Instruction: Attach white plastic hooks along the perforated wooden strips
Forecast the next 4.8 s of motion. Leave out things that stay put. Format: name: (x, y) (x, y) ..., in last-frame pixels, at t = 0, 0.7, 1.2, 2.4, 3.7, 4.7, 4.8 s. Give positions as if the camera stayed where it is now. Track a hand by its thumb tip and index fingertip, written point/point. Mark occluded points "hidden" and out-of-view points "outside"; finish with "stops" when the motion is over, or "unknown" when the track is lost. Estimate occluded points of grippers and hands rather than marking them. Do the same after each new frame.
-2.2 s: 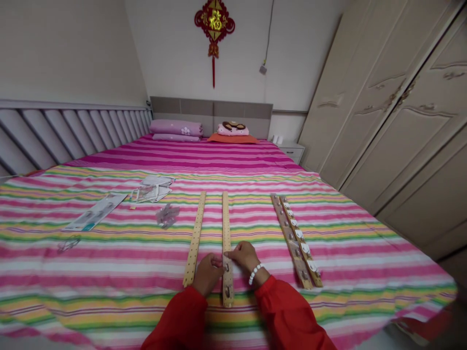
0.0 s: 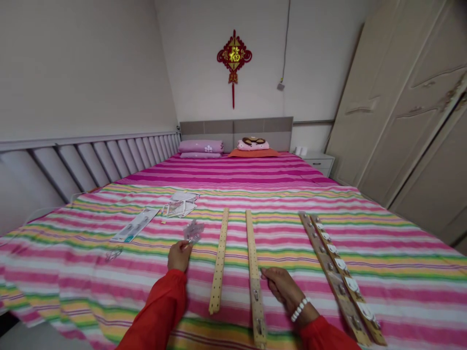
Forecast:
clear adhesive hook: hidden (200, 250) (231, 261) (259, 274) (259, 280) (255, 271) (255, 271)
left hand: (191, 244)/(189, 245) (197, 249)/(195, 251) (227, 262)/(228, 259) (263, 284)/(260, 288) (255, 280)/(251, 281) (255, 265)/(251, 264) (254, 265)/(250, 264)
right hand: (261, 266)/(265, 278) (261, 266)/(267, 278) (265, 268)/(272, 279) (265, 283)/(266, 285) (267, 269)/(263, 268) (260, 268)/(263, 276) (259, 268)/(263, 276)

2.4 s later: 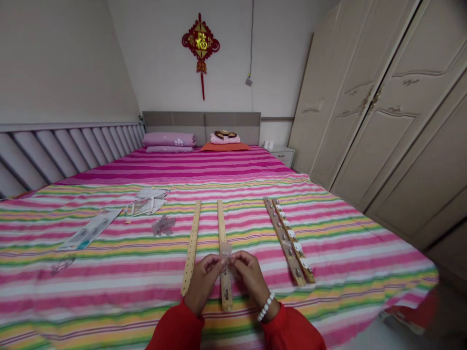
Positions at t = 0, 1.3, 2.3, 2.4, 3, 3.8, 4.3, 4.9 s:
left hand: (227, 259)/(227, 263) (222, 258)/(219, 260) (224, 247)/(221, 247) (223, 248)/(220, 247) (222, 252)/(220, 250) (223, 252)/(222, 247) stops
right hand: (230, 259)/(231, 261) (232, 247)/(230, 247) (228, 249)/(231, 255) (228, 249)/(231, 255) (228, 250)/(231, 256) (226, 251)/(226, 244) (226, 251)/(225, 245) (226, 244)/(227, 248)

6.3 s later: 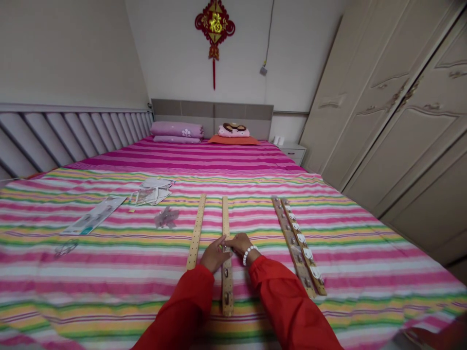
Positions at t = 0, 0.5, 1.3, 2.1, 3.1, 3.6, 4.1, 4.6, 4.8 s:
perforated wooden strip: (226, 247) (226, 247) (227, 252) (227, 254) (227, 254) (228, 263) stops
clear adhesive hook: (226, 248) (227, 248) (227, 249) (229, 262) (229, 262) hidden hidden hidden hidden
clear adhesive hook: hidden hidden hidden hidden (195, 234) (225, 261) (227, 267) stops
left hand: (230, 254)/(227, 236) (226, 257)/(226, 237) (231, 254)/(233, 250) unknown

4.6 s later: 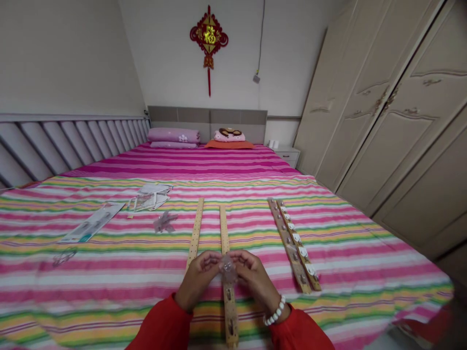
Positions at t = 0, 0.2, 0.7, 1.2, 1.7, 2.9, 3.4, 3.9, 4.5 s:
clear adhesive hook: (228, 267) (227, 265) (226, 270) (227, 264) (225, 256) (226, 252) (227, 255) stops
left hand: (227, 264)/(223, 259) (226, 262)/(225, 260) (233, 269)/(228, 267) (228, 260)/(225, 262) (224, 251)/(224, 251) (227, 246)/(224, 246) (227, 250)/(225, 248) (225, 251)/(223, 248) (226, 251)/(219, 249)
right hand: (230, 264)/(228, 255) (228, 266)/(226, 255) (230, 266)/(229, 258) (230, 254)/(231, 250) (229, 253)/(227, 245) (229, 246)/(233, 251) (230, 247)/(233, 253) stops

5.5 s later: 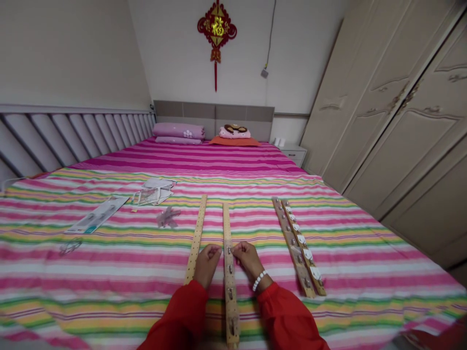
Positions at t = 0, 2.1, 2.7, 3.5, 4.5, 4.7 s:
right hand: (231, 248)/(235, 252) (225, 234)/(234, 244) (221, 239)/(231, 244) (227, 253)/(234, 245) (233, 236)/(237, 246) (234, 235)/(238, 246)

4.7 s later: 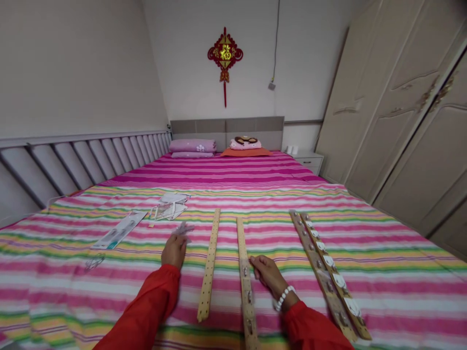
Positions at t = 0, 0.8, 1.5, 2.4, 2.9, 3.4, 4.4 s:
left hand: (185, 242)/(189, 240) (235, 242)/(232, 243) (242, 249)/(240, 245) (245, 247)/(239, 247) (241, 250)/(238, 251) (241, 253)/(237, 252) (240, 254)/(236, 252)
right hand: (250, 254)/(255, 266) (257, 250)/(252, 255) (251, 253)/(250, 249) (247, 248)/(250, 252) (246, 245)/(249, 250) unknown

